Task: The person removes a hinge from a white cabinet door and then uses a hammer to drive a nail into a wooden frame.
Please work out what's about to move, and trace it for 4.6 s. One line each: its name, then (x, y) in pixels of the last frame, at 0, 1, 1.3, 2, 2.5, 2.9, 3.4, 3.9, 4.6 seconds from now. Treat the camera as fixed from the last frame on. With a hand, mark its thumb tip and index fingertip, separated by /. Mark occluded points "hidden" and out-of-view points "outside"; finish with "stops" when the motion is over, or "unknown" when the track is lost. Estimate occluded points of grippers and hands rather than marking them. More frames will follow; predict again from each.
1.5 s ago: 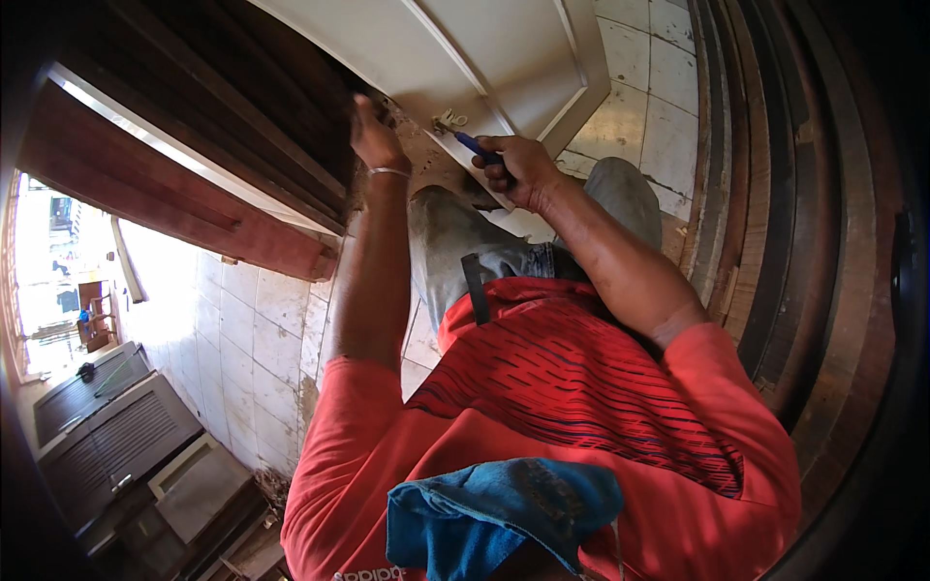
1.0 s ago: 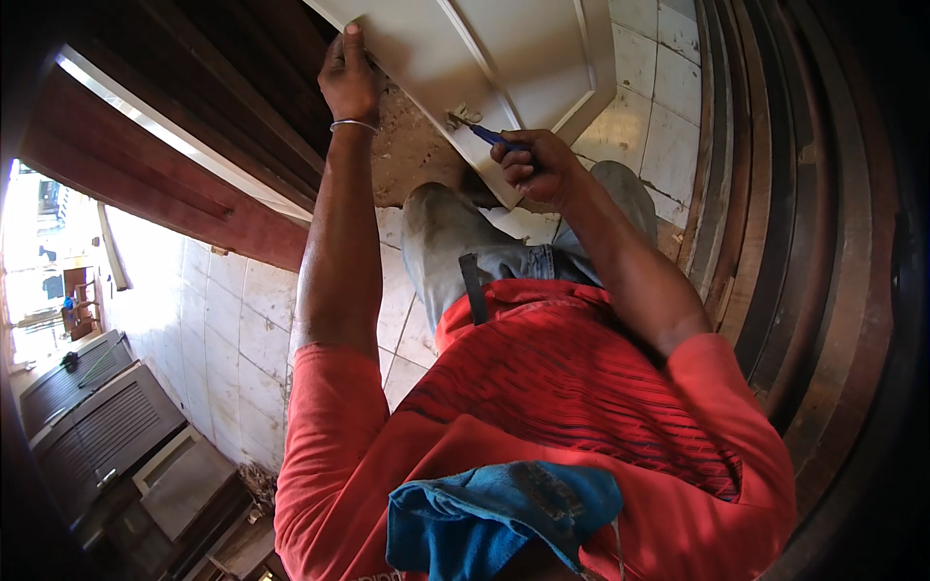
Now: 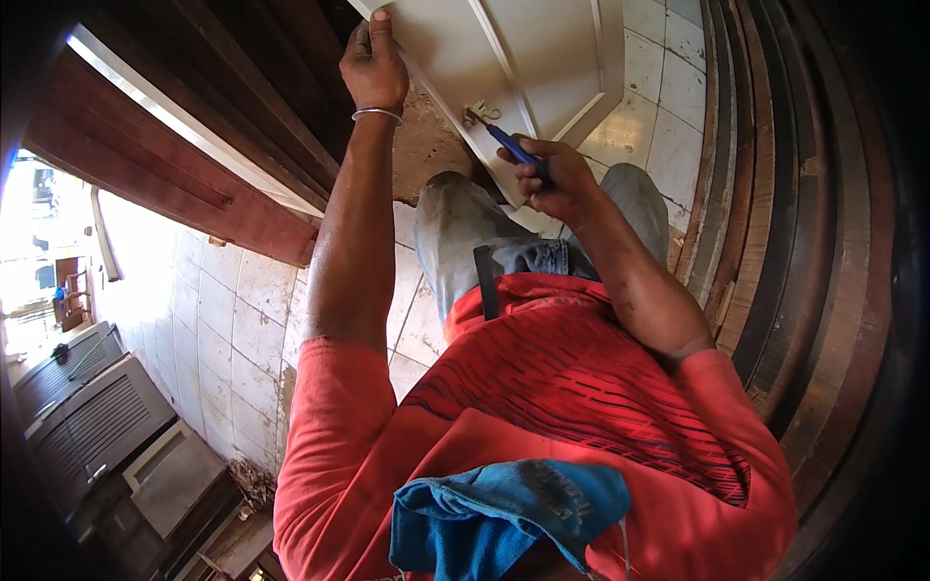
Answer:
blue-handled screwdriver: (504, 139) (488, 127) (491, 134) (497, 130) (497, 125) (485, 167) (479, 136) (487, 136) (476, 139)
left hand: (384, 13)/(385, 19) (380, 10)/(383, 18) (374, 13)/(376, 16) (372, 17)/(377, 23) (384, 14)/(384, 21) (420, 120)/(427, 124) (407, 3)/(377, 6) (413, 1)/(391, 8) outside/(380, 13)
right hand: (525, 139)/(514, 140) (494, 131)/(489, 134) (501, 130)/(494, 133) (507, 125)/(493, 124) (504, 135)/(498, 120) (485, 175)/(486, 171) (475, 140)/(474, 158) (476, 134)/(485, 155) (464, 137)/(479, 146)

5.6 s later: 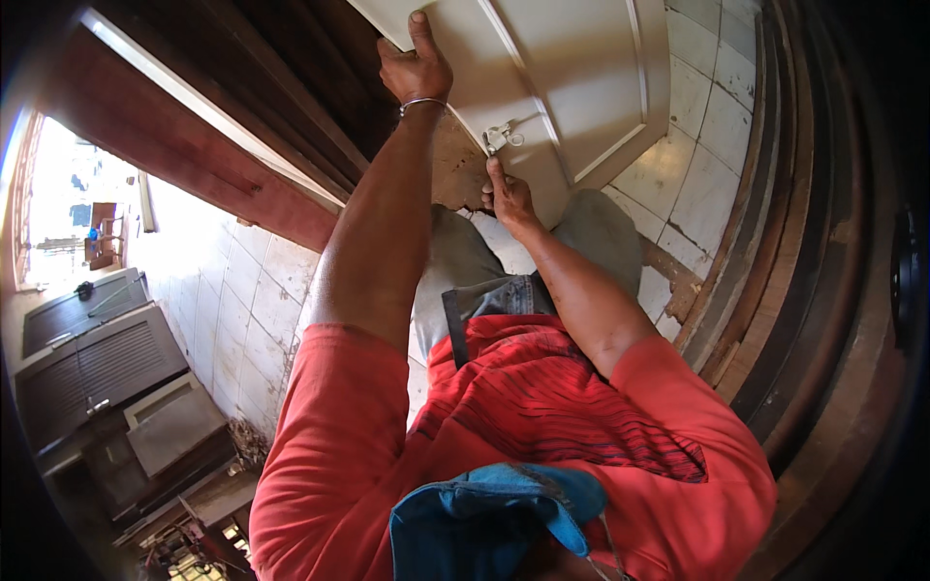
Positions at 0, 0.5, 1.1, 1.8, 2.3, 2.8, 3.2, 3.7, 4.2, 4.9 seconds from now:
blue-handled screwdriver: (493, 164) (495, 167) hidden hidden (598, 171) (522, 197) (521, 180) (575, 155) (552, 134) (514, 213)
left hand: (423, 11)/(403, 44) (424, 17)/(407, 46) (435, 17)/(411, 45) (436, 21)/(412, 49) (429, 24)/(404, 46) (441, 24)/(411, 48) (443, 27)/(409, 49) (485, 155)/(478, 157) (510, 155)/(518, 163) (453, 131)/(456, 129)
right hand: (490, 162)/(487, 194) (489, 163)/(492, 190) (499, 160)/(508, 199) (501, 165)/(510, 205) (590, 157)/(605, 200) (516, 205)/(514, 221) (507, 181)/(517, 187) (545, 158)/(551, 167) (521, 141)/(521, 146) (507, 193)/(501, 200)

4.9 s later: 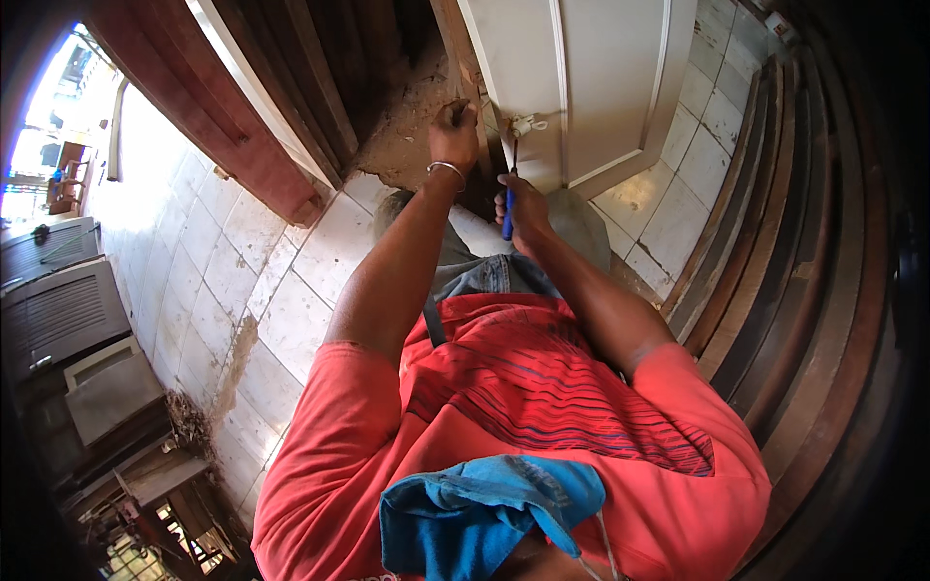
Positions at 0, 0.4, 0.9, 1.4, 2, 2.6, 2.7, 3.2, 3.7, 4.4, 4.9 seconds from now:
blue-handled screwdriver: (510, 196) (474, 188) (536, 174) (497, 208) (545, 161) (540, 124) (538, 128) (546, 159) (543, 151) (555, 165) (542, 164)
white-painted brass hinge: (525, 125) (525, 125) (525, 125) (474, 130) (415, 140) (464, 164) (465, 163) (495, 176) (512, 165) (506, 180) (498, 165)
left hand: (472, 107)/(472, 107) (496, 102)/(490, 91) (489, 119)/(484, 100) (533, 126)/(529, 120) (404, 128)/(413, 118) (453, 151)/(464, 129) (450, 149)/(461, 130) (500, 148)/(509, 149) (518, 131)/(525, 128) (506, 152)/(511, 154) (522, 144)/(529, 146)
right hand: (508, 176)/(499, 183) (488, 154)/(470, 159) (527, 143)/(523, 166) (488, 158)/(490, 159) (532, 162)/(530, 168) (515, 124)/(519, 130) (519, 134)/(523, 136) (556, 175)/(561, 162) (553, 159)/(557, 148) (560, 175)/(560, 161) (549, 164)/(540, 164)

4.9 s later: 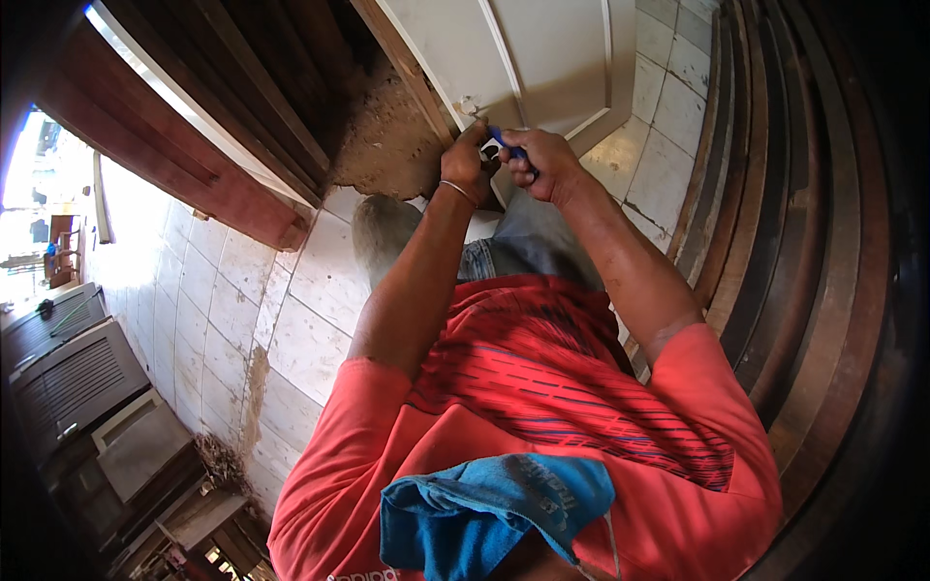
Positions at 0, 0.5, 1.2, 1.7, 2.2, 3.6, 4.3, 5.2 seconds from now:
blue-handled screwdriver: (501, 141) (525, 141) hidden hidden hidden hidden hidden hidden
white-painted brass hinge: (458, 150) (438, 131) hidden hidden hidden outside hidden hidden
left hand: (479, 125)/(487, 125) (405, 119)/(428, 110) unknown
right hand: (507, 139)/(500, 141) (532, 160)/(534, 146) unknown

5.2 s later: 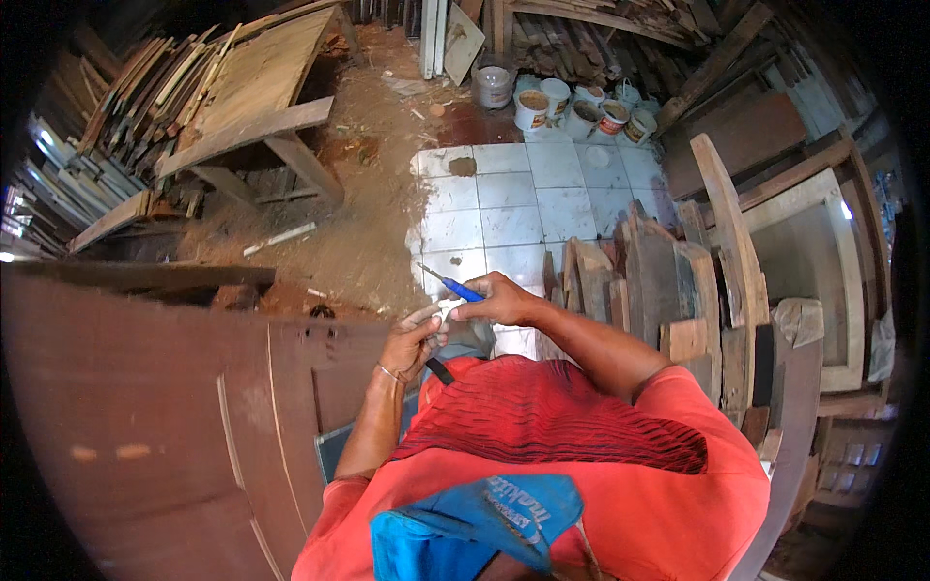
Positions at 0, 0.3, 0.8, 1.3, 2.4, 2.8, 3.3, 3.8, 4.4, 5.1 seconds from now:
blue-handled screwdriver: (461, 289) (475, 180) hidden hidden (437, 254) (373, 295) (396, 361) (425, 533) outside outside
white-painted brass hinge: (448, 309) (448, 195) hidden hidden hidden hidden hidden hidden hidden hidden
left hand: (434, 319)/(439, 305) (434, 201)/(439, 198) (431, 115)/(432, 118) (474, 104)/(476, 104) (542, 135)/(546, 136) (553, 235)/(554, 238) (561, 395)/(558, 396) (566, 540)/(562, 536) outside outside
right hand: (456, 316)/(463, 309) (463, 185)/(469, 194) (551, 217)/(562, 231) (585, 202)/(578, 205) (445, 245)/(434, 249) (382, 292)/(375, 287) (405, 357)/(395, 351) (438, 538)/(432, 526) outside outside

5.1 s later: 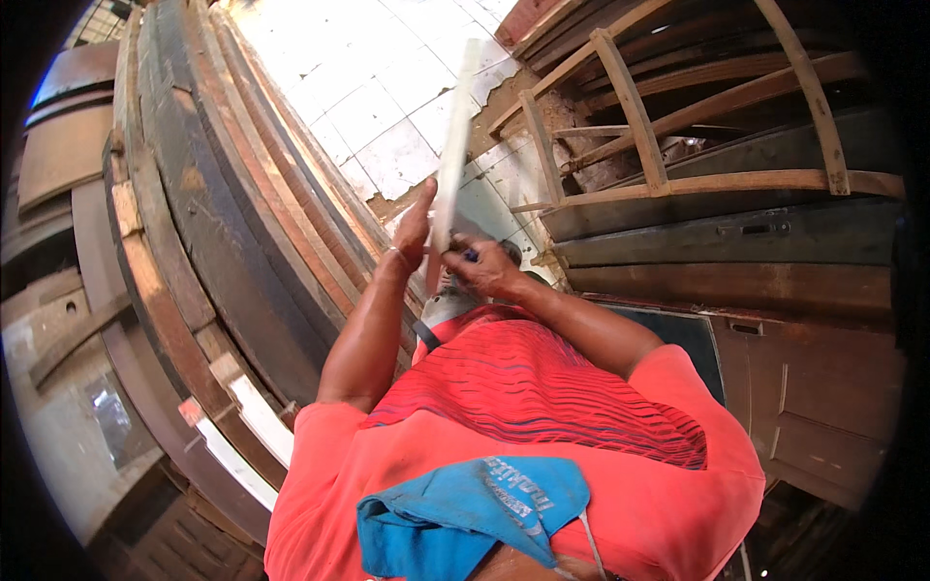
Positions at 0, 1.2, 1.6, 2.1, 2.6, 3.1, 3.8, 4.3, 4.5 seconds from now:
white panelled cabinet door: (455, 160) (368, 157) (342, 99) (321, 41) outside outside outside stops
blue-handled screwdriver: (469, 254) (506, 43) (526, 18) (510, 20) outside outside outside outside outside
left hand: (435, 189)/(442, 199) (339, 100)/(320, 106) (313, 45)/(296, 51) outside outside outside outside stops
right hand: (449, 255)/(455, 247) (495, 44)/(500, 51) (513, 19)/(527, 28) (501, 20)/(516, 31) outside outside outside outside outside

